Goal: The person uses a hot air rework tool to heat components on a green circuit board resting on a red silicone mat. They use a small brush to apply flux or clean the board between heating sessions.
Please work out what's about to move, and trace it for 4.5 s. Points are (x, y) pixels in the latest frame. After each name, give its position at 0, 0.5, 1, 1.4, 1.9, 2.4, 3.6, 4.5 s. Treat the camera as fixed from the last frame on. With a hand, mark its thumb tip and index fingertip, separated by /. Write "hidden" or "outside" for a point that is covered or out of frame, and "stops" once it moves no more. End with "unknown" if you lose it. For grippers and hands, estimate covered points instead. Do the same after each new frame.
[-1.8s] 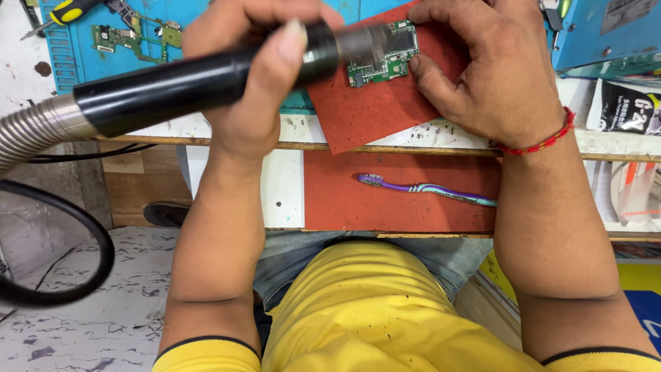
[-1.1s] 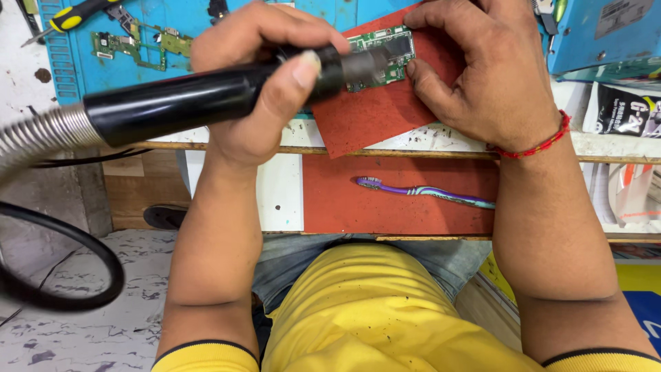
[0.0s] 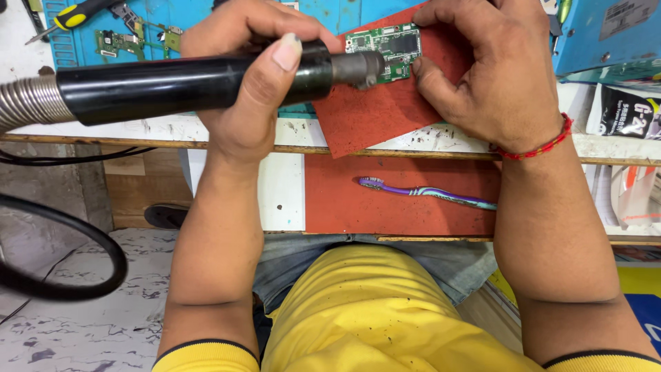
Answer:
black hot air rework wand: (191, 85) (191, 86) (176, 82) (193, 87) (189, 87) (178, 82) (162, 86) (184, 82)
left hand: (287, 39)/(301, 27) (283, 36)/(294, 26) (263, 24)/(278, 23) (287, 39)/(297, 40) (280, 38)/(294, 32) (276, 35)/(292, 37) (266, 26)/(282, 33) (281, 34)/(294, 35)
right hand: (435, 69)/(429, 30) (428, 80)/(427, 31) (421, 83)/(421, 34) (426, 84)/(425, 31) (419, 89)/(413, 38) (425, 86)/(421, 31) (414, 85)/(418, 31) (409, 88)/(412, 39)

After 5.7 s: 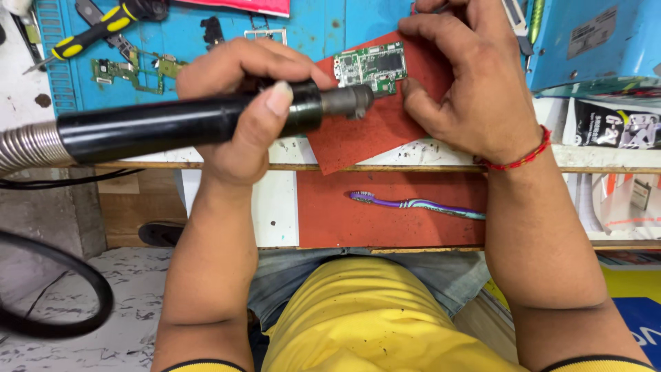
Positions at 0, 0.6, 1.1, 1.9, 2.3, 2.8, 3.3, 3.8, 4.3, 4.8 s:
black hot air rework wand: (189, 122) (193, 122) (202, 124) (205, 118) (203, 121) (200, 118) (203, 123) (181, 115) (201, 119) (200, 121)
green circuit board with black chip: (371, 70) (362, 93) (365, 85) (369, 84) (368, 83) (366, 82) (368, 78) stops
left hand: (275, 80)/(286, 68) (285, 78)/(290, 60) (293, 98)/(302, 73) (292, 74)/(297, 52) (294, 79)/(298, 55) (293, 85)/(302, 67) (294, 86)/(302, 66) (266, 71)/(281, 59) (287, 76)/(295, 55) (297, 98)/(308, 78)
right hand: (411, 87)/(409, 36) (398, 104)/(394, 59) (401, 96)/(402, 59) (405, 92)/(406, 54) (403, 92)/(404, 54) (405, 94)/(401, 55) (406, 93)/(404, 54) (407, 90)/(410, 54) (408, 88)/(403, 52) (408, 90)/(403, 54)

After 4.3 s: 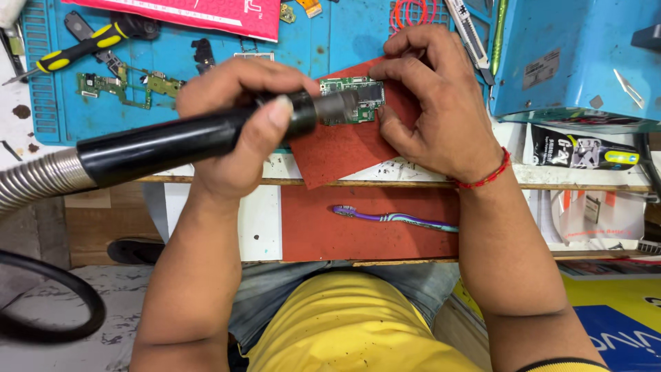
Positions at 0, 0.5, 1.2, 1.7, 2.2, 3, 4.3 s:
black hot air rework wand: (196, 137) (195, 139) (183, 134) (192, 133) (184, 149) (174, 131) (175, 134)
green circuit board with black chip: (352, 99) (351, 98) (355, 103) (370, 100) (367, 105) (365, 104) (360, 96)
left hand: (279, 99)/(285, 80) (288, 119)/(296, 100) (265, 94)/(277, 87) (275, 102)/(286, 95) (267, 97)/(274, 87) (264, 93)/(273, 82) (265, 86)/(270, 80)
right hand: (386, 109)/(380, 77) (385, 110)/(381, 78) (367, 128)/(372, 82) (384, 124)/(372, 74) (380, 126)/(374, 84) (382, 128)/(375, 83) (393, 118)/(388, 83)

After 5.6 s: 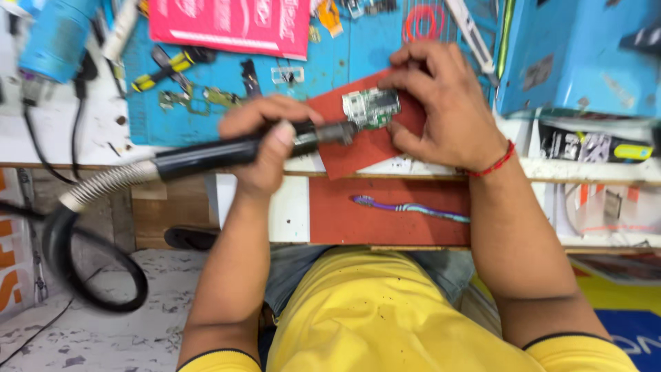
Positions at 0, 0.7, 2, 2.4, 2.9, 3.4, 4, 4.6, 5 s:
black hot air rework wand: (236, 152) (244, 149) (233, 138) (234, 133) (242, 135) (241, 130) (244, 130) (240, 129) (248, 131)
left hand: (289, 129)/(298, 118) (293, 117)/(302, 112) (281, 111)/(294, 104) (277, 98)/(290, 94) (287, 101)/(296, 92) (291, 103)/(300, 94) (295, 110)/(306, 101) (286, 99)/(298, 92) (293, 100)/(302, 92)

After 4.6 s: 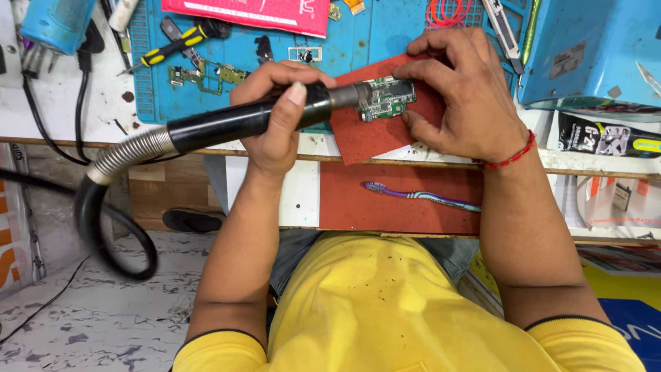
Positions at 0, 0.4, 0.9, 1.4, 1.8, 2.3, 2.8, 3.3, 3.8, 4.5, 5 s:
black hot air rework wand: (249, 120) (258, 122) (260, 120) (260, 118) (267, 127) (272, 123) (264, 123) (277, 130) (277, 132) (282, 132) (272, 132)
left hand: (299, 89)/(311, 81) (307, 90)/(316, 82) (311, 89)/(319, 80) (310, 85)/(320, 75) (317, 97)/(324, 83) (326, 96)/(330, 82) (316, 91)/(323, 78) (335, 109)/(340, 96) (334, 116)/(341, 99) (342, 118)/(349, 95) (328, 111)/(335, 98)

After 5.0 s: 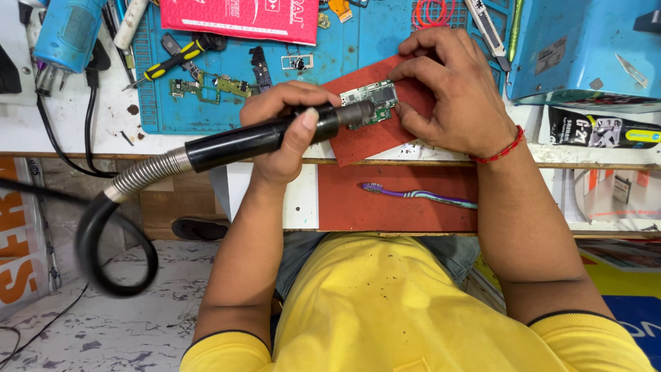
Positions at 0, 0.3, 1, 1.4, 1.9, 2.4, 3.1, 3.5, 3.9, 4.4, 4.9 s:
black hot air rework wand: (261, 137) (255, 132) (256, 133) (255, 138) (257, 133) (252, 130) (253, 138) (252, 146) (254, 150) (259, 150) (263, 153)
green circuit board with black chip: (370, 103) (370, 107) (373, 102) (376, 96) (377, 97) (377, 99) (380, 95) stops
left hand: (313, 115)/(321, 102) (295, 95)/(304, 83) (306, 100)/(308, 87) (306, 107)/(310, 96) (306, 102)/(312, 90) (294, 95)/(302, 86) (297, 103)/(301, 88) (293, 107)/(296, 95) (302, 124)/(308, 110) (309, 127)/(313, 111) (313, 124)/(315, 109)
right hand: (402, 106)/(400, 82) (398, 116)/(385, 82) (402, 108)/(401, 81) (404, 103)/(405, 73) (396, 117)/(390, 72) (398, 118)/(391, 74) (398, 114)/(394, 72) stops

